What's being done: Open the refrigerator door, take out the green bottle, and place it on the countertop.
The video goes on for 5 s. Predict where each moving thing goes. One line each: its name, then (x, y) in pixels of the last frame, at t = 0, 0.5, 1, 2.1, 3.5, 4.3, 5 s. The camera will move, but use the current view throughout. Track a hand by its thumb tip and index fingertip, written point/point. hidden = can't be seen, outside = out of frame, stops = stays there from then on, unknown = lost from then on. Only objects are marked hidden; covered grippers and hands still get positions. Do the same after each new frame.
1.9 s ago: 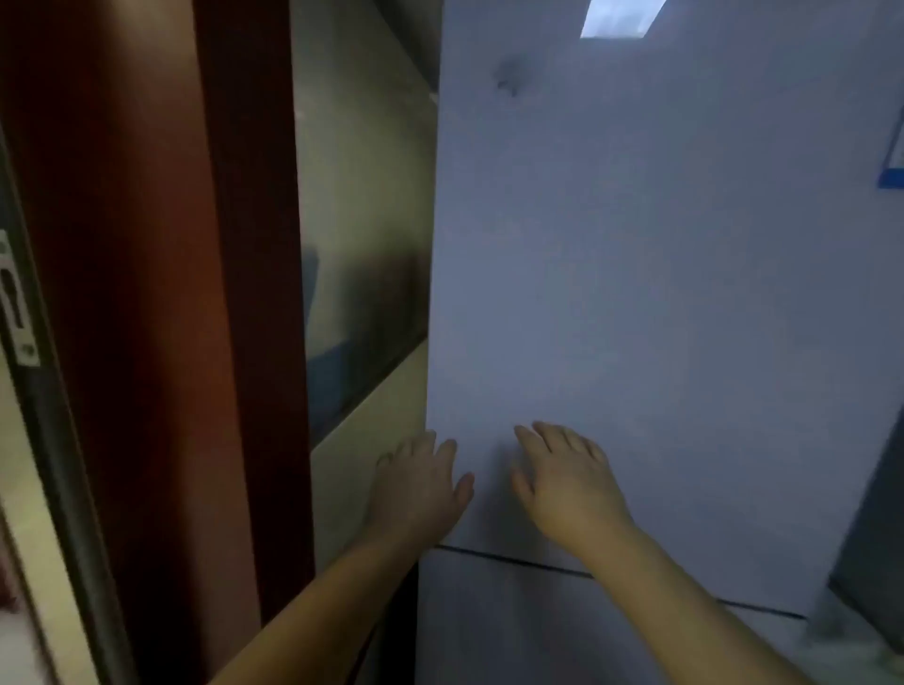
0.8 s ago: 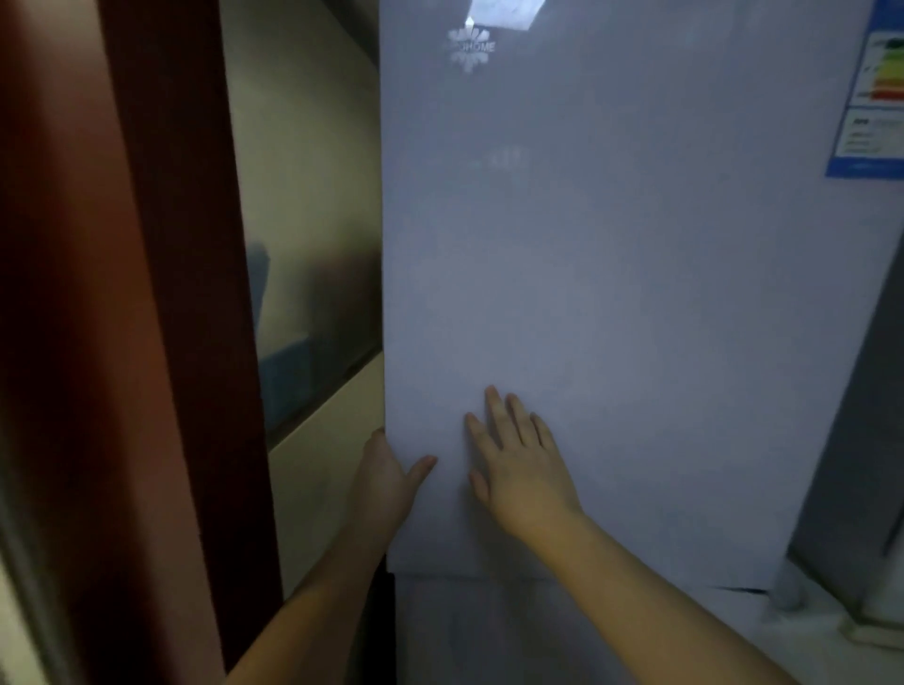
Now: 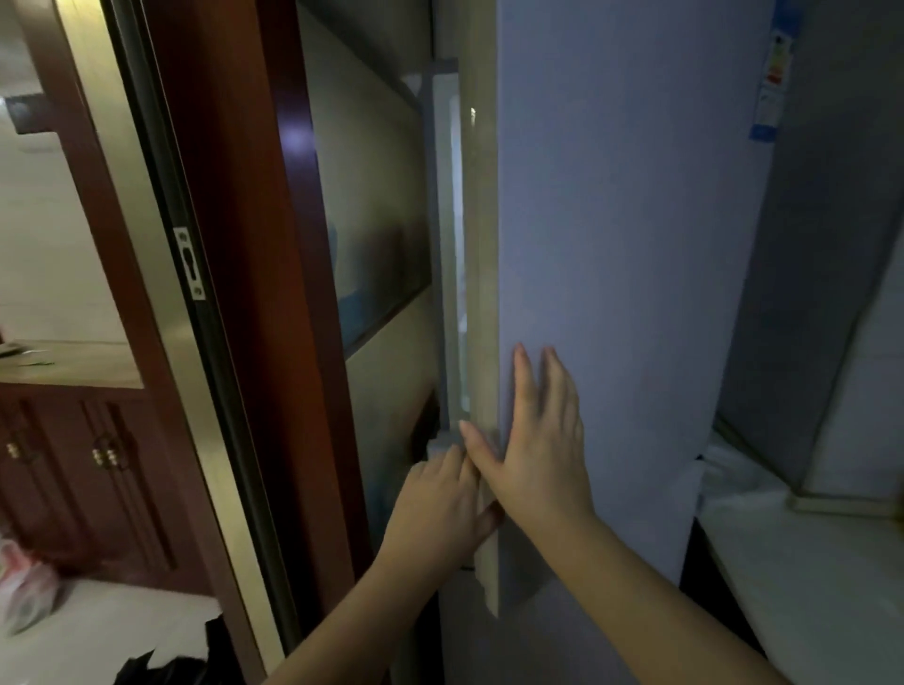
white upper refrigerator door: (614, 261) (690, 300) outside outside outside outside outside
green soda bottle with yellow cap: hidden hidden (665, 507) (665, 507) (785, 469) (799, 459) (703, 472)
left hand: (504, 493)/(477, 447) (570, 609)/(563, 552) (701, 604)/(680, 559) (724, 497)/(731, 480) (760, 494)/(760, 440) (756, 437)/(732, 414) (678, 430)/(667, 412)
right hand: (463, 420)/(523, 342) (643, 494)/(755, 423) outside (844, 620)/(836, 554) outside outside (733, 581)/(757, 518)

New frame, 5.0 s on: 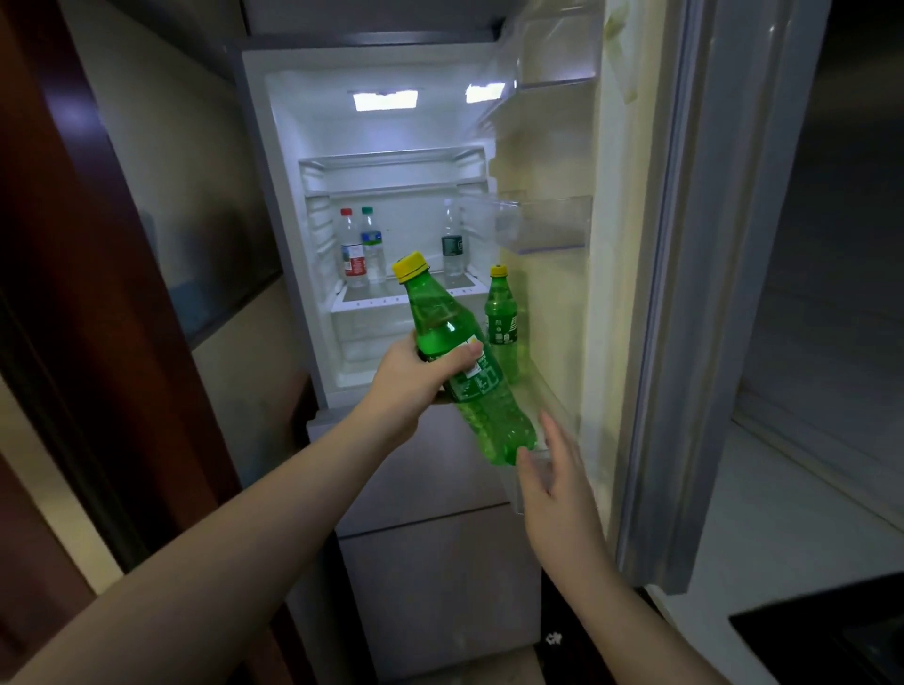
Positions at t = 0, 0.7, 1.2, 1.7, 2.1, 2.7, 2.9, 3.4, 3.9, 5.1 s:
green soda bottle with yellow cap: (468, 363) (532, 474) outside hidden hidden hidden hidden hidden hidden hidden
left hand: (476, 348)/(470, 338) (569, 483)/(546, 384) unknown
right hand: (521, 446)/(536, 401) (586, 577)/(580, 544) outside unknown

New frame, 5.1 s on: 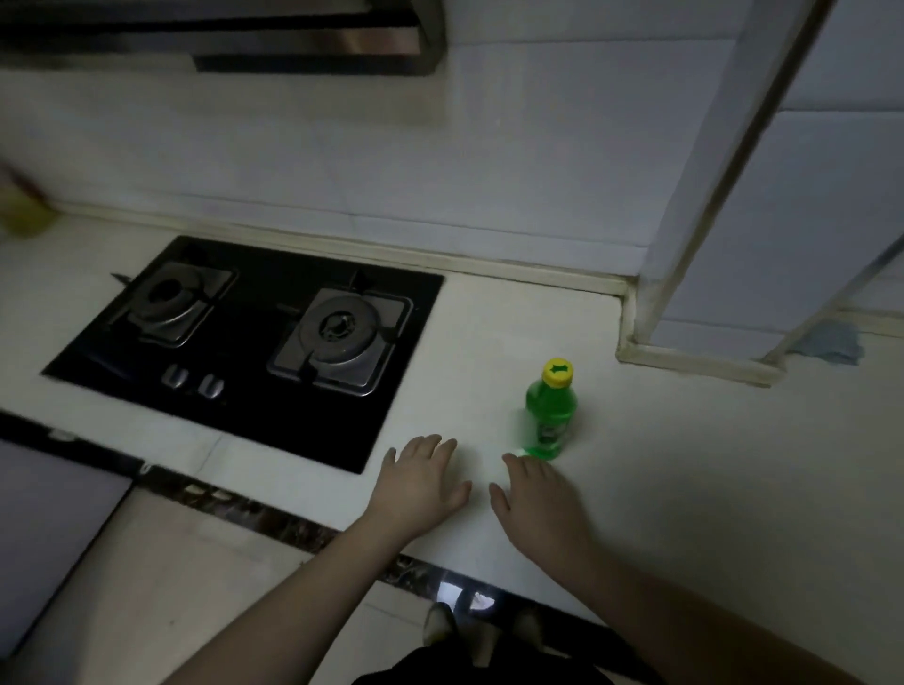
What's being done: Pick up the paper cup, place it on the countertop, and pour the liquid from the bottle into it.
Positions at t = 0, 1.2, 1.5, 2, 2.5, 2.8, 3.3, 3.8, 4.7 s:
left hand: (469, 480)/(450, 434) outside outside outside outside outside outside outside outside
right hand: (494, 493)/(508, 482) outside outside outside outside outside outside outside outside

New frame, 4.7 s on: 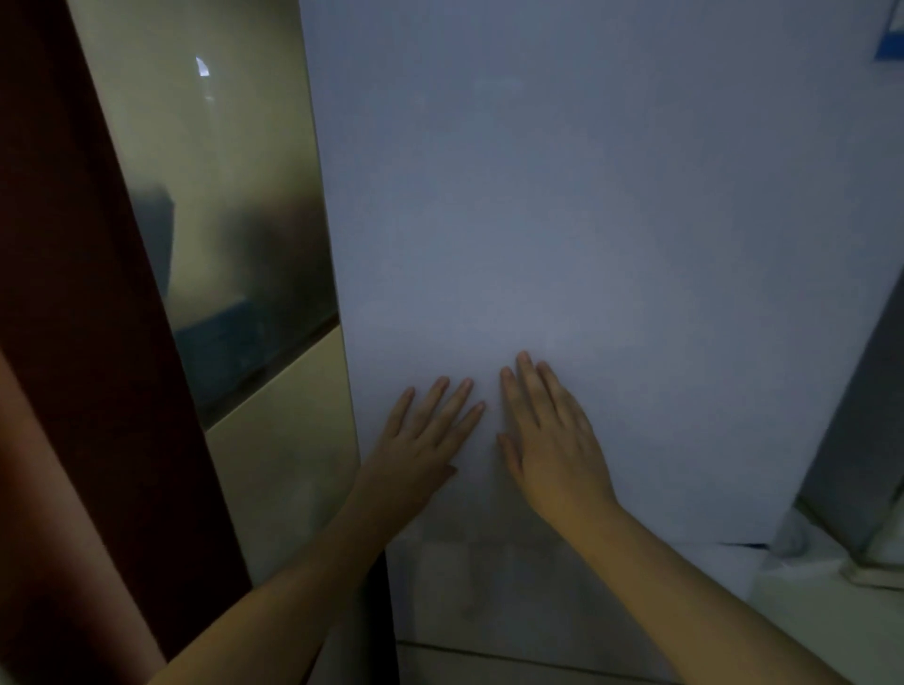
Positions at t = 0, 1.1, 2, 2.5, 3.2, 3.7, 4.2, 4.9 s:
white upper refrigerator door: (593, 212) (644, 208) (655, 284) (655, 284) hidden hidden hidden hidden
left hand: (446, 476)/(468, 403) (535, 437)/(519, 395) outside unknown
right hand: (505, 435)/(514, 373) (574, 450)/(570, 407) outside unknown

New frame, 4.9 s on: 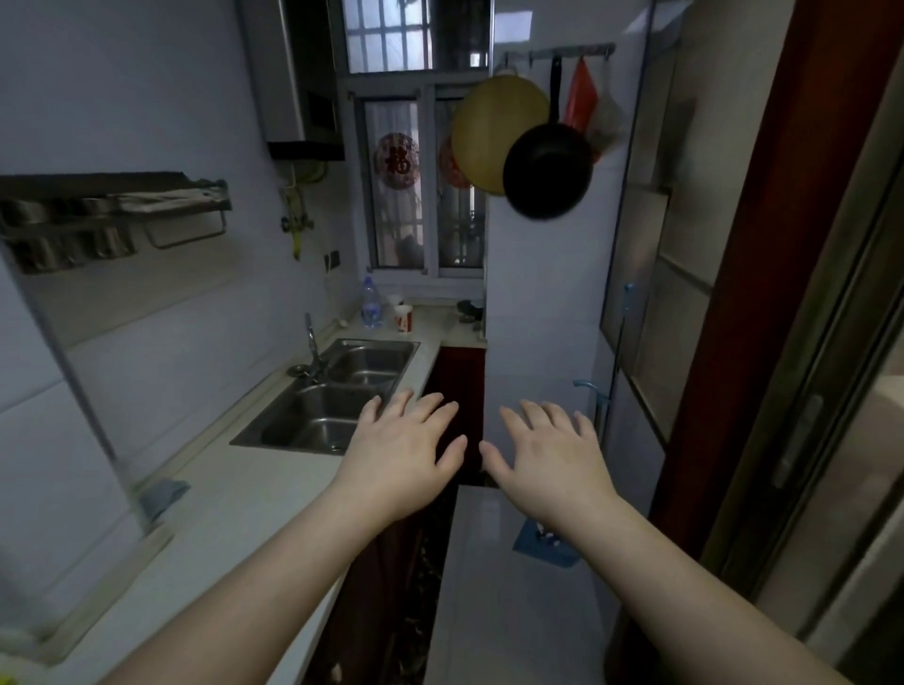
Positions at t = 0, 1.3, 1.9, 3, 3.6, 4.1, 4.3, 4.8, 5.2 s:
red and white paper cup: (404, 318) (404, 318) (404, 318) (404, 318) (404, 318) (401, 316) (398, 311) (386, 286) (373, 285)
left hand: (466, 432)/(456, 391) (464, 303)/(460, 290) (466, 285)/(459, 282) (412, 288)/(405, 291) (406, 302)/(398, 307) (398, 307)/(389, 305) (395, 308)/(387, 307) (377, 303)/(381, 309) (359, 307)/(370, 309)
right hand: (482, 437)/(501, 397) (476, 309)/(481, 296) (475, 292)/(477, 283) (413, 281)/(411, 275) (403, 304)/(400, 294) (399, 316)/(396, 302) (397, 311)/(394, 297) (387, 288)/(377, 272) (374, 288)/(359, 268)

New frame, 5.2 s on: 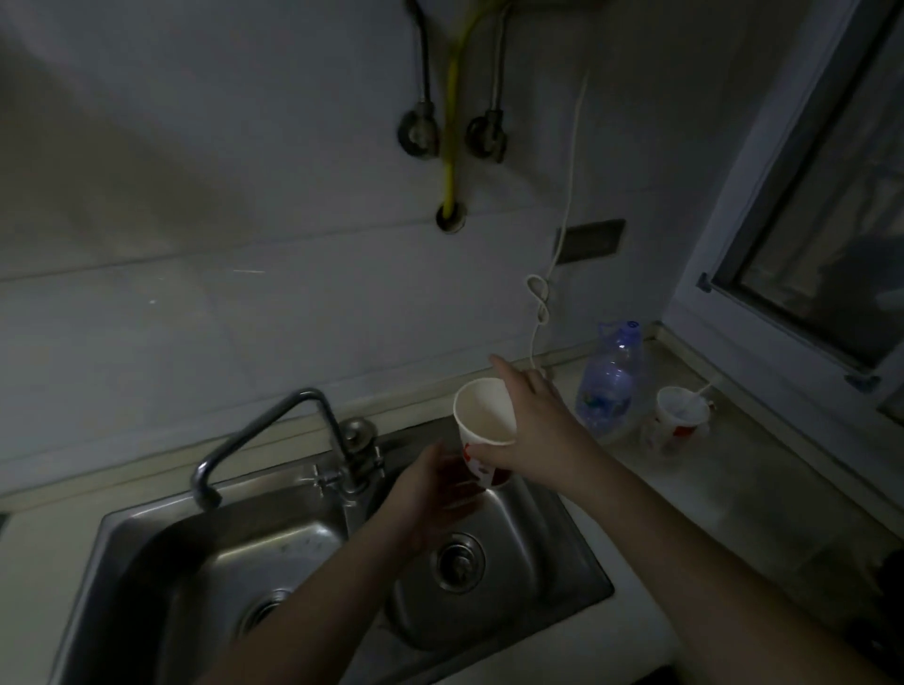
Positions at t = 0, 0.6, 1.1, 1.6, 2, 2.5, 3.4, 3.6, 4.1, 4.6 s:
red and white paper cup: (487, 429) (214, 559) outside outside outside outside outside outside outside outside
left hand: (437, 446)/(477, 463) (193, 580)/(230, 591) outside outside outside outside outside outside outside outside
right hand: (465, 449)/(492, 349) (104, 642)/(170, 490) outside outside outside outside outside outside outside outside

